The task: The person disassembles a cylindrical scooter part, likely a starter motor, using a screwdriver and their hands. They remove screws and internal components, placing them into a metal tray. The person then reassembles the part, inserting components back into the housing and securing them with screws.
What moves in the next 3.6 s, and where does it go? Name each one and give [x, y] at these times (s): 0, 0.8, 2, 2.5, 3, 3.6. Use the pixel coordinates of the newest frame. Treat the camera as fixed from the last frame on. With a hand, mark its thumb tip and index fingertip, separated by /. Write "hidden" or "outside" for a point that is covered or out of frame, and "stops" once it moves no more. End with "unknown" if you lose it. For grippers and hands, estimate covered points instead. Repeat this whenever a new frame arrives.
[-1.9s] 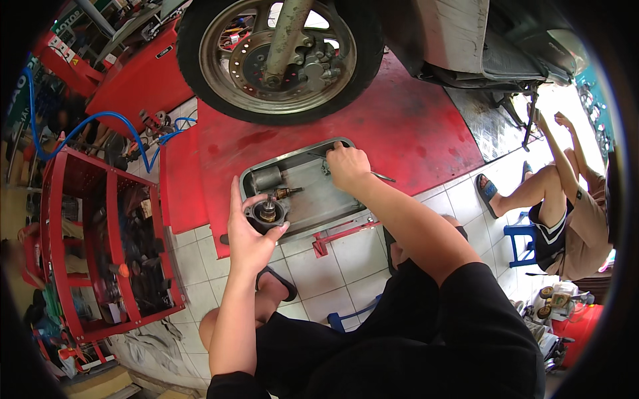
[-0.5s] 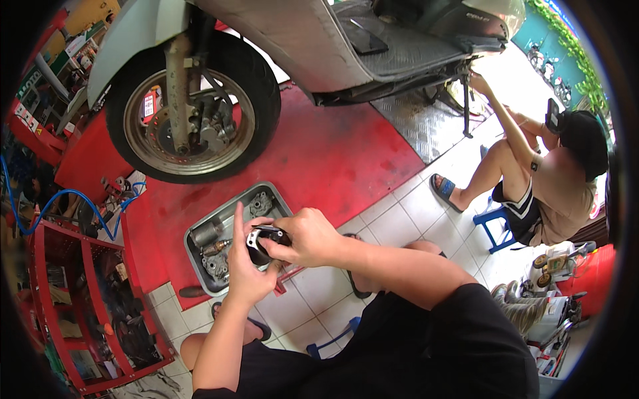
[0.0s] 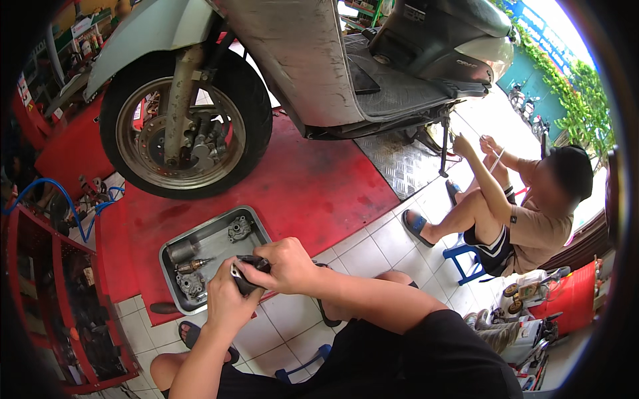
cylindrical metal motor housing: [246, 275] [262, 286] [253, 296] [248, 307] [211, 305] [200, 259]
motor armature with shaft: [256, 264] [275, 273] [271, 272] [273, 285] [280, 219] [240, 238]
thin black screwdriver shaft: [273, 297] [280, 299] [273, 261] hidden hidden [293, 228]
left hand: [262, 283]/[244, 265] [274, 299]/[250, 273] [273, 313]/[262, 296] [260, 331]/[262, 322] [216, 320]/[222, 307] [210, 250]/[215, 263]
right hand: [242, 269]/[266, 267] [260, 273]/[282, 274] [253, 274]/[274, 284] [258, 282]/[276, 286] [281, 202]/[289, 208] [236, 232]/[249, 228]

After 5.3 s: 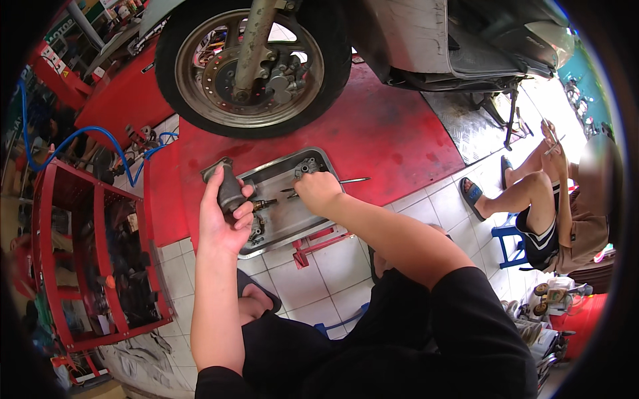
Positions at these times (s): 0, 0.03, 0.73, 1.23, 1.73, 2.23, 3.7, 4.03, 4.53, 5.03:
cylindrical metal motor housing: [227, 187] [227, 186] [293, 198] [316, 204] [311, 198] [315, 198] stops
thin black screwdriver shaft: [344, 182] [345, 181] [365, 167] [372, 171] [372, 174] [372, 175] [315, 180] [324, 200] [313, 184] [304, 186]
left hand: [215, 166]/[237, 181] [217, 166]/[238, 181] [298, 214]/[280, 189] [310, 220]/[306, 195] [324, 207]/[295, 194] [313, 212]/[303, 191] [250, 241]/[230, 219] [247, 233]/[232, 212] [251, 239]/[241, 225] [248, 228]/[242, 220]
right hand: [307, 197]/[305, 192] [309, 198]/[307, 192] [336, 178]/[343, 169] [342, 182]/[344, 164] [342, 186]/[343, 170] [342, 186]/[346, 174] [305, 183]/[328, 188] [303, 181]/[327, 192] [310, 194]/[327, 197] [308, 199]/[326, 203]

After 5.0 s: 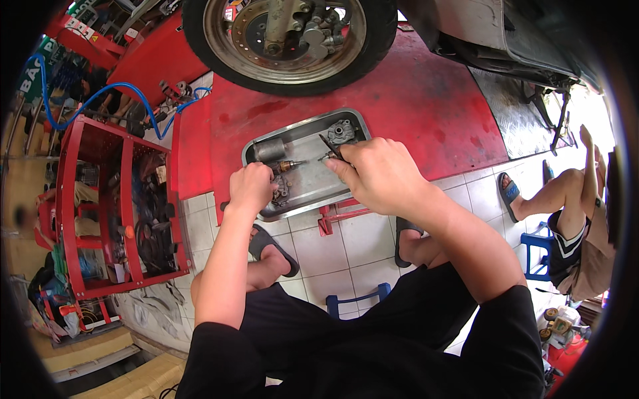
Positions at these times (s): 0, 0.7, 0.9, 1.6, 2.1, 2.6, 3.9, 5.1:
cylindrical metal motor housing: [269, 150] hidden hidden [269, 148] [255, 137] [260, 153] [315, 180] [337, 204]
motor armature with shaft: [283, 167] hidden hidden hidden hidden [336, 137] [329, 177] [336, 202]
thin black screwdriver shaft: [333, 150] hidden hidden hidden hidden [347, 131] [365, 183] [367, 217]
left hand: [273, 187]/[269, 179] [274, 153]/[269, 135] [265, 164]/[264, 140] [266, 161]/[263, 141] [270, 141]/[257, 128] [284, 162]/[272, 138] [315, 193]/[318, 167] [353, 213]/[350, 188]
right hand: [336, 164]/[355, 171] [316, 186]/[317, 183] [294, 185]/[295, 178] [290, 187]/[289, 176] [327, 181]/[329, 173] [346, 140]/[356, 151] [358, 188]/[369, 197] [342, 197]/[360, 204]

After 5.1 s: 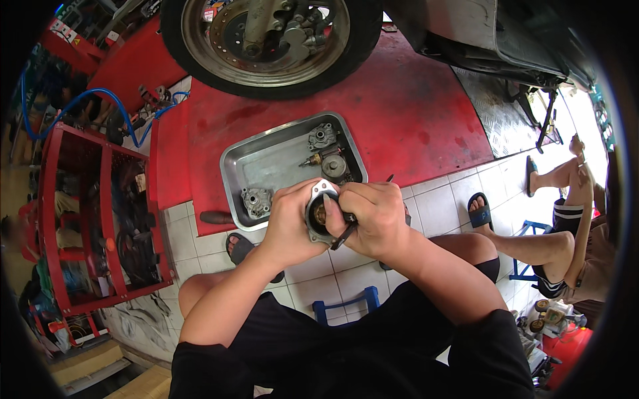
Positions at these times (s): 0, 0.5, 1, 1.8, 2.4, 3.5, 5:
cylindrical metal motor housing: [321, 212] [305, 225] [252, 213] [187, 175] [266, 189] [289, 195] [297, 210]
motor armature with shaft: [321, 213] [304, 227] [256, 215] [170, 151] [294, 169] [320, 182] [356, 199]
gray metal motor end cap: [257, 200] [257, 200] [259, 195] [263, 188] [348, 160] [343, 173] [331, 206]
thin black screwdriver shaft: [353, 225] [333, 237] [287, 225] [263, 171] [391, 175] [392, 176] [395, 201]
left hand: [338, 221]/[335, 196] [321, 227]/[315, 206] [279, 225]/[266, 199] [193, 166]/[191, 146] [297, 209]/[269, 157] [310, 221]/[298, 174] [323, 232]/[313, 191]
right hand: [326, 206]/[345, 212] [306, 219]/[325, 226] [258, 229]/[284, 216] [267, 209]/[277, 179] [376, 163]/[344, 148] [365, 196]/[346, 153] [346, 240]/[330, 180]

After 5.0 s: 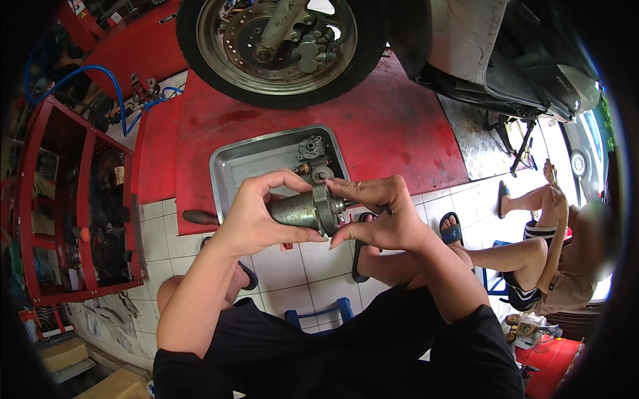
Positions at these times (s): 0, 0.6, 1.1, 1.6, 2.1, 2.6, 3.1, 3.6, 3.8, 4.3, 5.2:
cylindrical metal motor housing: [294, 211] [299, 221] [303, 219] [303, 218] [304, 227] [311, 232] [308, 234] [303, 189] [315, 199] [322, 214] [298, 241]
motor armature with shaft: [349, 204] [357, 202] [363, 200] [361, 200] hidden hidden hidden [345, 153] [354, 159] hidden hidden
gray metal motor end cap: [329, 209] [331, 220] [338, 210] [338, 209] [339, 220] [348, 226] [345, 226] [333, 173] [340, 178] [342, 184] [302, 201]
thin black screwdriver shaft: [385, 208] [394, 220] [394, 220] [392, 214] [394, 222] [396, 223] [396, 223] [401, 208] [392, 209] [378, 212] [351, 217]
left hand: [317, 234]/[310, 195] [321, 244]/[322, 208] [316, 222]/[327, 205] [314, 219]/[325, 205] [309, 202]/[329, 209] [318, 208]/[337, 217] [317, 202]/[338, 216] [322, 193]/[310, 170] [311, 195]/[312, 171] [314, 184]/[323, 158] [288, 208]/[280, 187]
right hand: [338, 243]/[328, 185] [354, 230]/[333, 212] [357, 242]/[337, 177] [356, 237]/[336, 178] [352, 239]/[335, 194] [347, 250]/[337, 203] [342, 256]/[334, 206] [344, 215]/[367, 169] [341, 199]/[362, 173] [349, 202]/[363, 181] [310, 222]/[321, 196]

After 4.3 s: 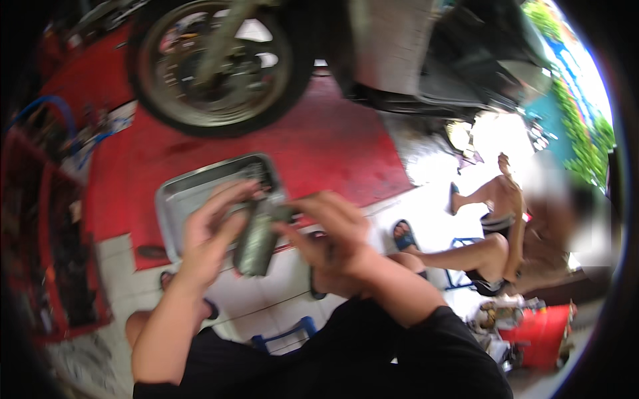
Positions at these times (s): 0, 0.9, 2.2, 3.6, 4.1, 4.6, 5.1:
cylindrical metal motor housing: [257, 242] [238, 270] [181, 237] [192, 213] [222, 245] [245, 245] [252, 235]
gray metal motor end cap: [273, 211] [236, 232] [170, 210] [168, 205] [203, 213] [219, 217] [222, 218]
thin black screwdriver shaft: [310, 234] [285, 242] [282, 197] [259, 197] [293, 192] [292, 208] hidden
small metal screw: hidden hidden hidden hidden [235, 208] [229, 224] [225, 227]
left hand: [245, 215]/[253, 188] [223, 241]/[216, 220] [152, 197]/[177, 199] [141, 199]/[168, 176] [165, 204]/[204, 191] [192, 216]/[227, 194] [203, 219]/[231, 191]
right hand: [282, 228]/[291, 206] [246, 252]/[251, 226] [243, 189]/[249, 184] [240, 227]/[241, 215] [248, 214]/[247, 203] [240, 228]/[239, 214] [242, 234]/[239, 222]

